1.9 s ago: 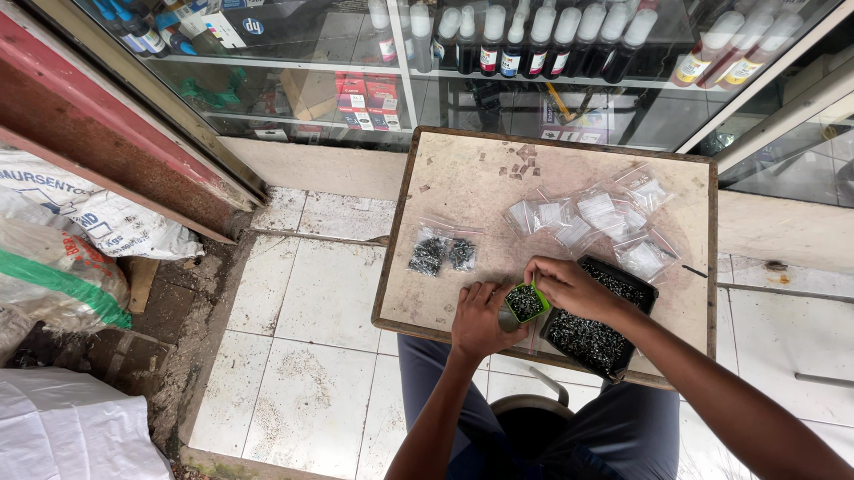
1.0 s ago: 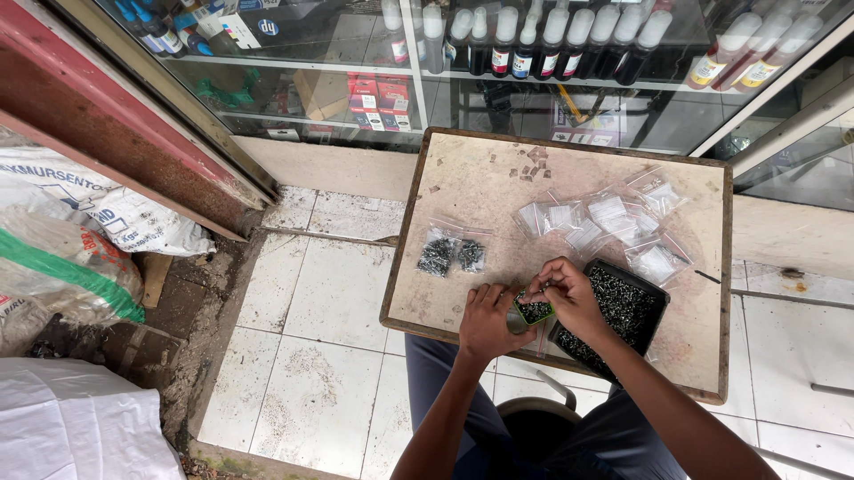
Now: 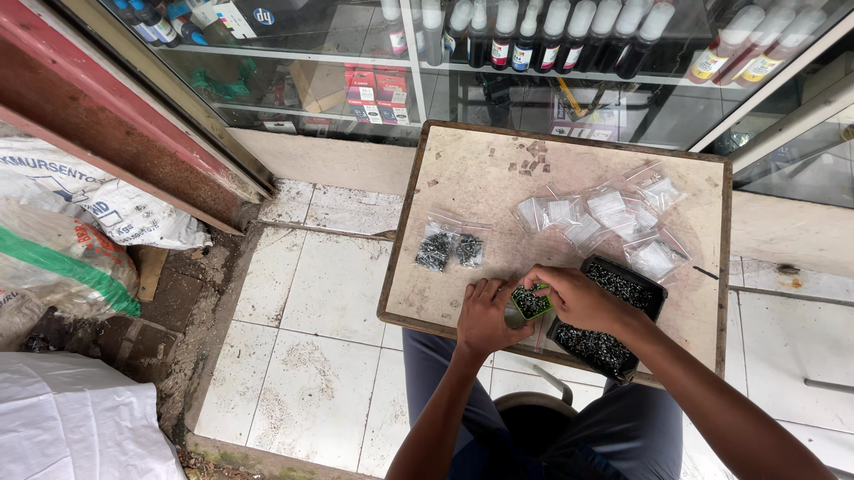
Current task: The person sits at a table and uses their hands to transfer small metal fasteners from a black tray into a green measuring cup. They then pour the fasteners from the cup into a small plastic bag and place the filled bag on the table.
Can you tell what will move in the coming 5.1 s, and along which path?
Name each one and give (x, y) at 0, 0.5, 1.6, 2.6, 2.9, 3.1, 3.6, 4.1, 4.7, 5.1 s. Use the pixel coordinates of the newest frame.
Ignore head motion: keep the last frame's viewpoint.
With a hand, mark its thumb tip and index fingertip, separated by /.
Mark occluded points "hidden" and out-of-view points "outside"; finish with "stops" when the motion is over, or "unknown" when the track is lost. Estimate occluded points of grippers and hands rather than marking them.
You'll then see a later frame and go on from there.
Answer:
right hand: (552, 288)/(527, 283) (550, 285)/(532, 285) (611, 315)/(603, 305) (538, 288)/(530, 283) (531, 286)/(528, 278) (537, 291)/(532, 283) (535, 283)/(529, 272) (530, 286)/(533, 279) (565, 289)/(538, 264) (545, 293)/(523, 269)

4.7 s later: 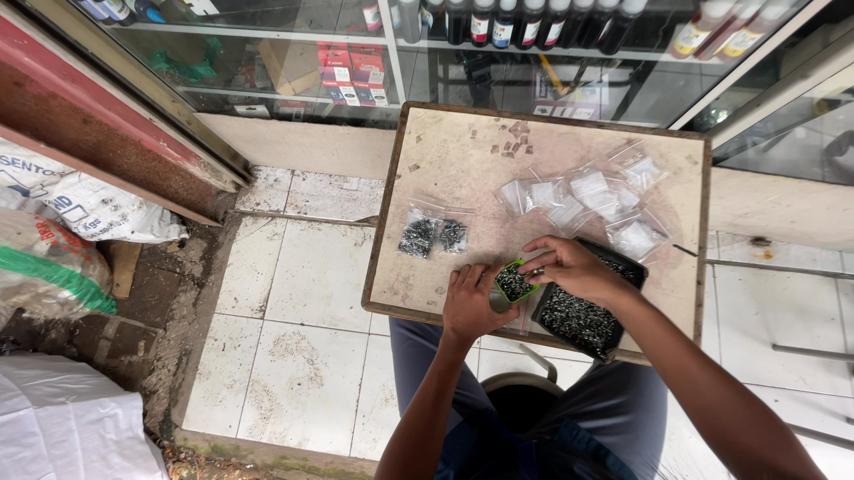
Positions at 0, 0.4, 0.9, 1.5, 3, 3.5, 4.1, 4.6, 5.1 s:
right hand: (550, 274)/(523, 250) (530, 279)/(508, 255) (523, 272)/(508, 255) (525, 275)/(518, 246) (526, 272)/(536, 224) (555, 260)/(578, 217) (587, 301)/(578, 293) (601, 297)/(591, 281) (590, 297)/(579, 288)

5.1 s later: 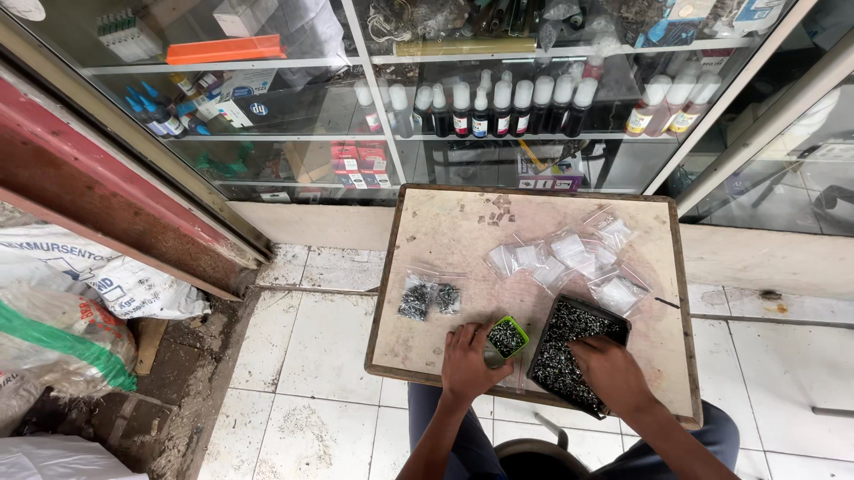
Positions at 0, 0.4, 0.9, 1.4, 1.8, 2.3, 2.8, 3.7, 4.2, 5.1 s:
right hand: (579, 355)/(568, 346) (574, 342)/(570, 332) (518, 333)/(514, 322) (513, 332)/(508, 325) (513, 330)/(508, 324) (513, 332)/(508, 324) (511, 333)/(507, 323) (516, 334)/(503, 327) (514, 331)/(505, 310) (571, 345)/(566, 341)

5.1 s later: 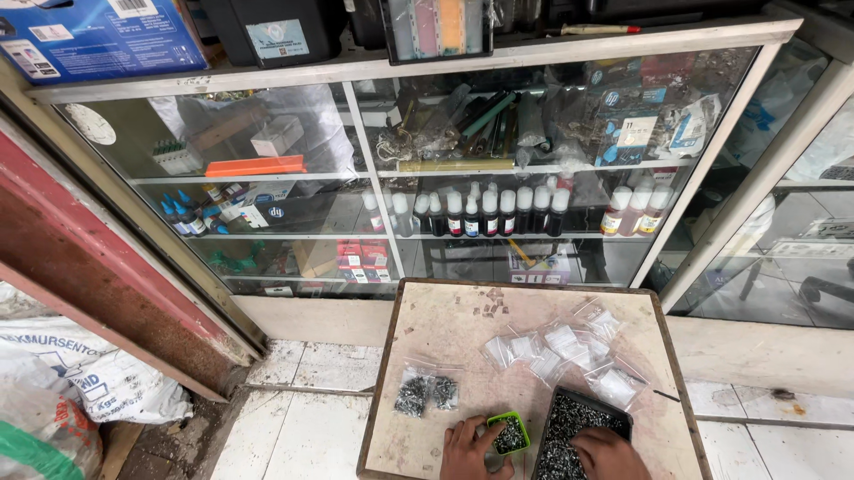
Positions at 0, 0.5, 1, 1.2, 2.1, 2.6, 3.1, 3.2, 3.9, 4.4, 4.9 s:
left hand: (506, 459)/(505, 423) (507, 458)/(505, 423) (508, 461)/(504, 422) (506, 458)/(503, 425) (506, 463)/(504, 428) (506, 462)/(504, 430) (512, 462)/(505, 436) (513, 463)/(504, 436) (516, 461)/(508, 431) (515, 457)/(516, 428) (514, 456)/(516, 438)
right hand: (576, 449)/(569, 444) (574, 447)/(574, 444) (542, 431)/(538, 421) (508, 423)/(506, 418) (509, 430)/(504, 426) (505, 430)/(501, 424) (506, 429)/(503, 425) (505, 430)/(501, 425) (530, 442)/(520, 428) (578, 457)/(569, 444) (582, 454)/(572, 450)

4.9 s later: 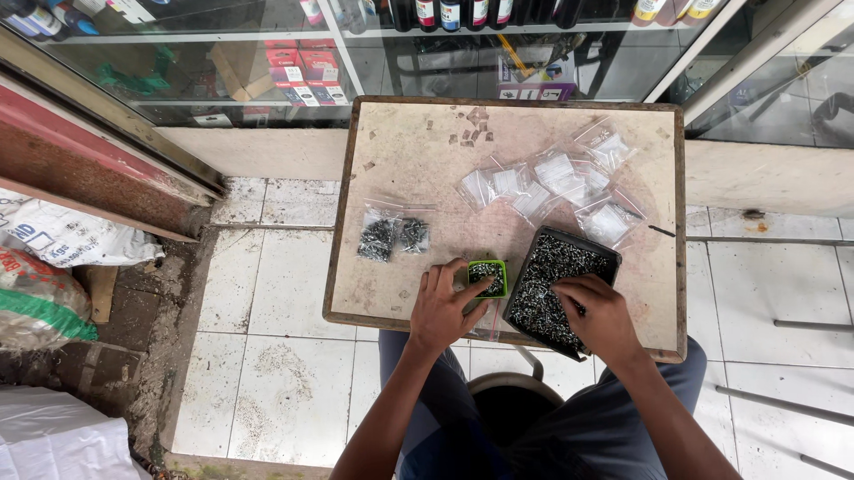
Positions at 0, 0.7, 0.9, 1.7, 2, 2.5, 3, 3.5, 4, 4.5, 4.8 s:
right hand: (560, 292)/(551, 289) (503, 276)/(498, 274) (500, 276)/(492, 274) (557, 290)/(552, 288) (555, 283)/(549, 277) (487, 278)/(481, 269) (489, 281)/(483, 275) (541, 291)/(536, 276) (567, 269)/(559, 263) (542, 276)/(539, 270) (503, 269)/(494, 256)

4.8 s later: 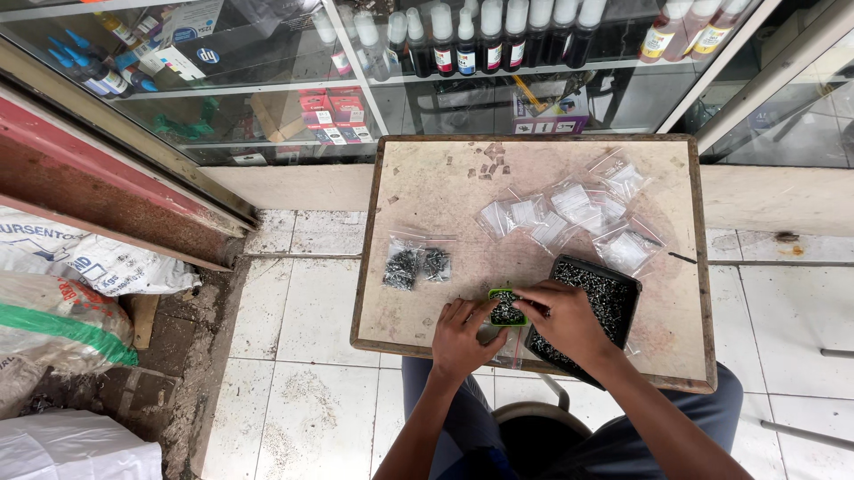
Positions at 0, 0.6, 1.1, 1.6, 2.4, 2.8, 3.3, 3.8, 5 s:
right hand: (521, 298)/(511, 286) (593, 314)/(584, 303) (587, 320)/(582, 314) (572, 310)/(569, 307) (581, 325)/(578, 323) (530, 307)/(526, 306) (580, 327)/(574, 323) (570, 320)/(565, 316) (567, 324)/(561, 317)

